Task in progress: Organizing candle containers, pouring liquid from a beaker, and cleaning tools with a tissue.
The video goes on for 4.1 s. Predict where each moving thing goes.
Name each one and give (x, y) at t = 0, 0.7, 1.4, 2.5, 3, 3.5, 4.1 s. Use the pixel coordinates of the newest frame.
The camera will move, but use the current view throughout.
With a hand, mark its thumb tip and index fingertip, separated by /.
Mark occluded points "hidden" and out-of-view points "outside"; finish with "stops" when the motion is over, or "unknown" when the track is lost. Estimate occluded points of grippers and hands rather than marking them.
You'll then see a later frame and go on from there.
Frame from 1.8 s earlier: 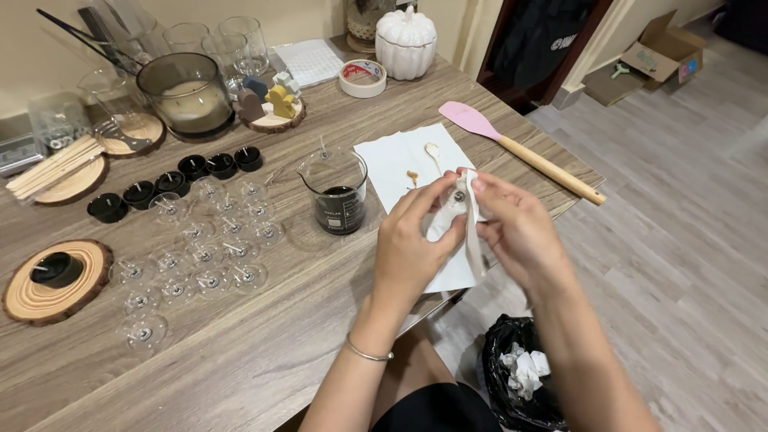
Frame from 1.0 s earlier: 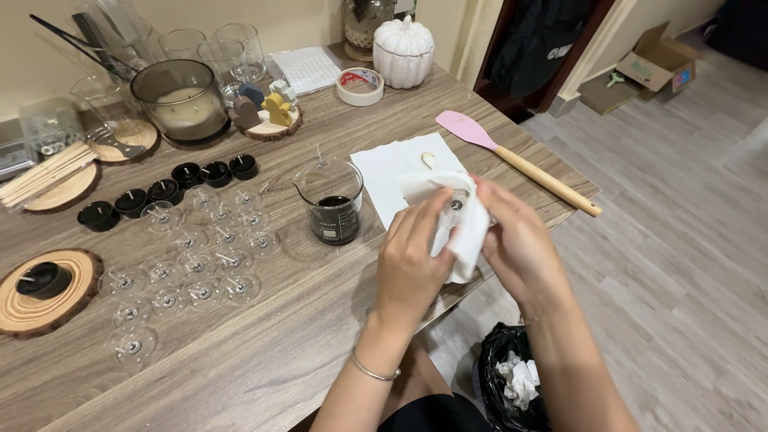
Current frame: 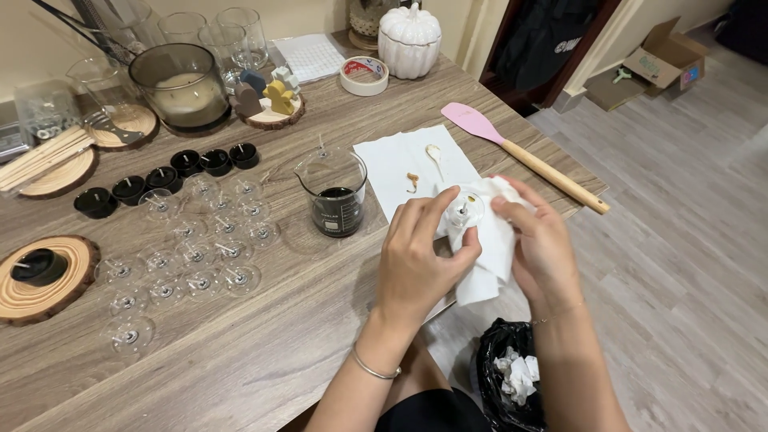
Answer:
white tissue: (486, 242) (502, 253) (502, 317) (310, 313) (359, 264) (348, 271) (238, 250)
clear plastic tealight cup with wick: (463, 211) (470, 207) (465, 228) outside (75, 226) (68, 224) (41, 253)
left hand: (472, 234)/(454, 191) (465, 225)/(457, 193) (431, 237)/(467, 203) (56, 229)/(2, 217) (123, 229)/(77, 230) (120, 232)/(76, 230) (245, 214)/(246, 184)
right hand: (498, 202)/(492, 179) (522, 228)/(522, 203) (488, 263)/(480, 205) (390, 271)/(394, 234) (415, 265)/(413, 246) (412, 273)/(409, 249) (345, 211)/(337, 173)

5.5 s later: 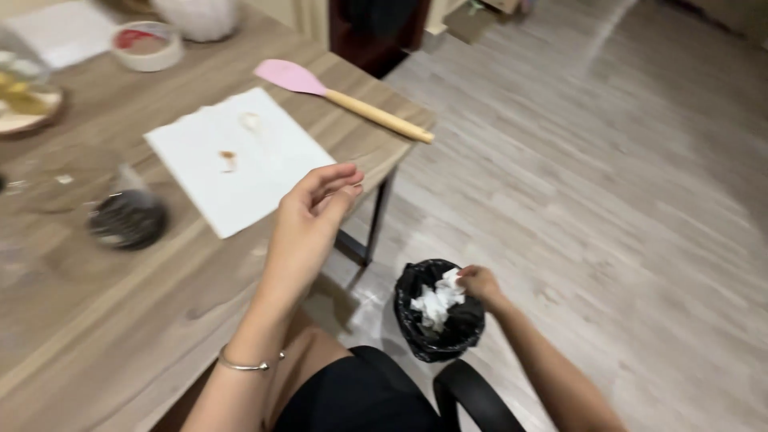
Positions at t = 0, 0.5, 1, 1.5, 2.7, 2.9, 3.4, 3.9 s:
glass beaker: (120, 206) (120, 206) (120, 206) (120, 206) outside outside outside outside
left hand: (347, 187)/(352, 167) (373, 188)/(381, 174) (167, 288)/(175, 266) outside outside outside outside outside
right hand: (456, 278)/(455, 273) (468, 200)/(478, 183) (276, 144)/(269, 121) (154, 198)/(151, 122) outside outside outside outside

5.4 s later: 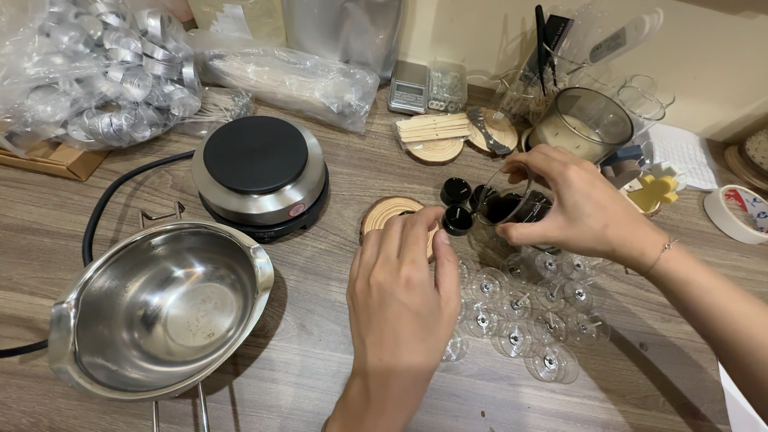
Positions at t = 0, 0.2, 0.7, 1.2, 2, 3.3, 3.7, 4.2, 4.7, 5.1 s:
glass beaker: (515, 204) (513, 201) (566, 212) (585, 225) (577, 219) (558, 226) stops
left hand: (439, 236)/(434, 215) (437, 236)/(433, 213) (440, 238)/(433, 217) (435, 240)/(432, 222) (439, 241)/(433, 221) (447, 243)/(439, 227) stops
right hand: (508, 229)/(514, 165) (510, 227)/(517, 167) (550, 228)/(563, 170) (570, 237)/(584, 182) (567, 241)/(573, 183) (555, 242)/(560, 183) stops

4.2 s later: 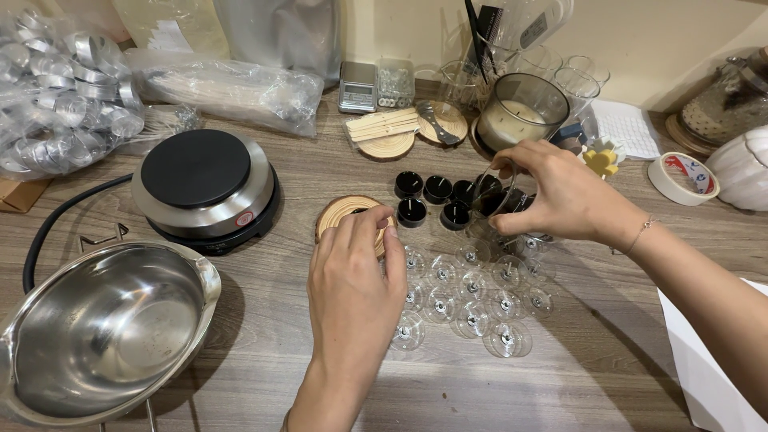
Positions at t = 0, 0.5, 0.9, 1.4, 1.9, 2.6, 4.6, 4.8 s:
glass beaker: (503, 205) (503, 204) (501, 205) (510, 193) (565, 196) (551, 208) stops
right hand: (503, 219)/(502, 164) (502, 221)/(501, 162) (501, 220)/(500, 163) (505, 207)/(509, 153) (547, 214)/(557, 160) (539, 224)/(550, 172) (534, 228)/(546, 164) (534, 228)/(545, 165)

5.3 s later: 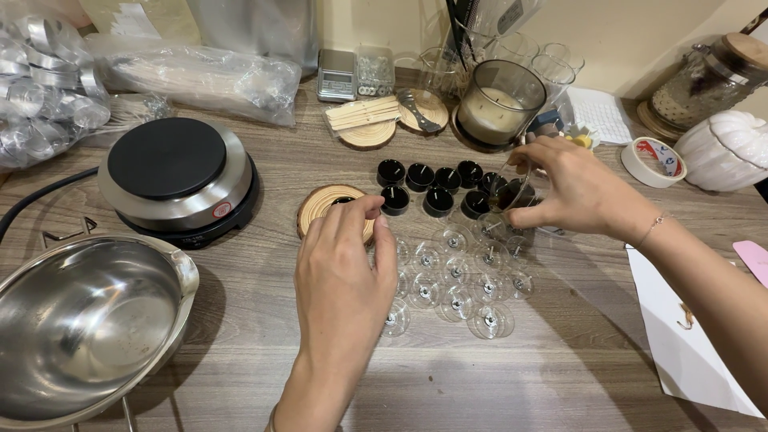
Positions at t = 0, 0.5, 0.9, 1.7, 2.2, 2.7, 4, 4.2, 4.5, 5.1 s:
glass beaker: (527, 194) (539, 179) (572, 209) (565, 221) (557, 214) (556, 212) (557, 210) (558, 210) (556, 209) (562, 208)
right hand: (515, 214)/(527, 146) (522, 198)/(532, 148) (567, 218)/(580, 169) (553, 241)/(568, 177) (550, 237)/(558, 183) (547, 237)/(559, 166) (550, 237)/(557, 176) (549, 240)/(551, 170) (542, 240)/(545, 169) (552, 236)/(558, 180)

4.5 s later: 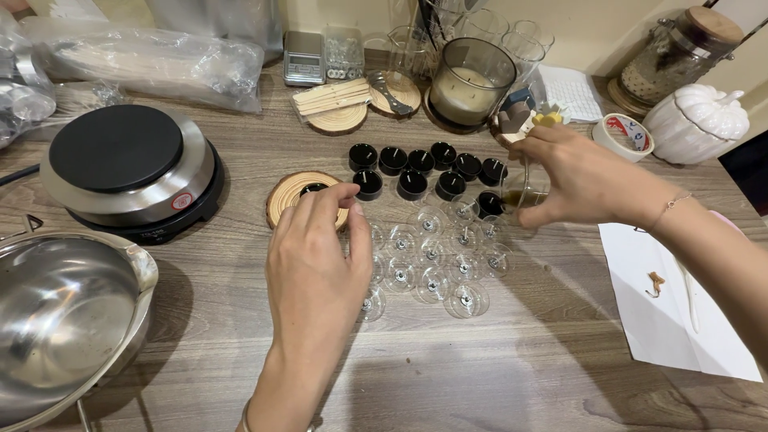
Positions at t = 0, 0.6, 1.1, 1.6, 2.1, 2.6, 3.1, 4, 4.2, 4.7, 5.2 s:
glass beaker: (529, 188) (536, 187) (551, 181) (559, 174) (528, 189) (504, 188) (500, 188) (523, 180) (526, 152) (475, 133) (430, 132)
left hand: (352, 209)/(348, 193) (353, 207)/(349, 193) (356, 211)/(351, 196) (357, 214)/(353, 198) (355, 213)/(350, 193) (357, 214)/(353, 196) (358, 214)/(354, 197) (360, 213)/(355, 195) (361, 214)/(355, 195) (334, 209)/(332, 192) (334, 207)/(331, 191)
right hand: (517, 219)/(518, 149) (527, 216)/(531, 159) (543, 200)/(549, 145) (552, 190)/(555, 138) (522, 213)/(530, 147) (502, 216)/(508, 143) (487, 220)/(487, 150) (500, 196)/(499, 140) (516, 174)/(513, 117) (471, 150)/(466, 92) (429, 152)/(420, 96)

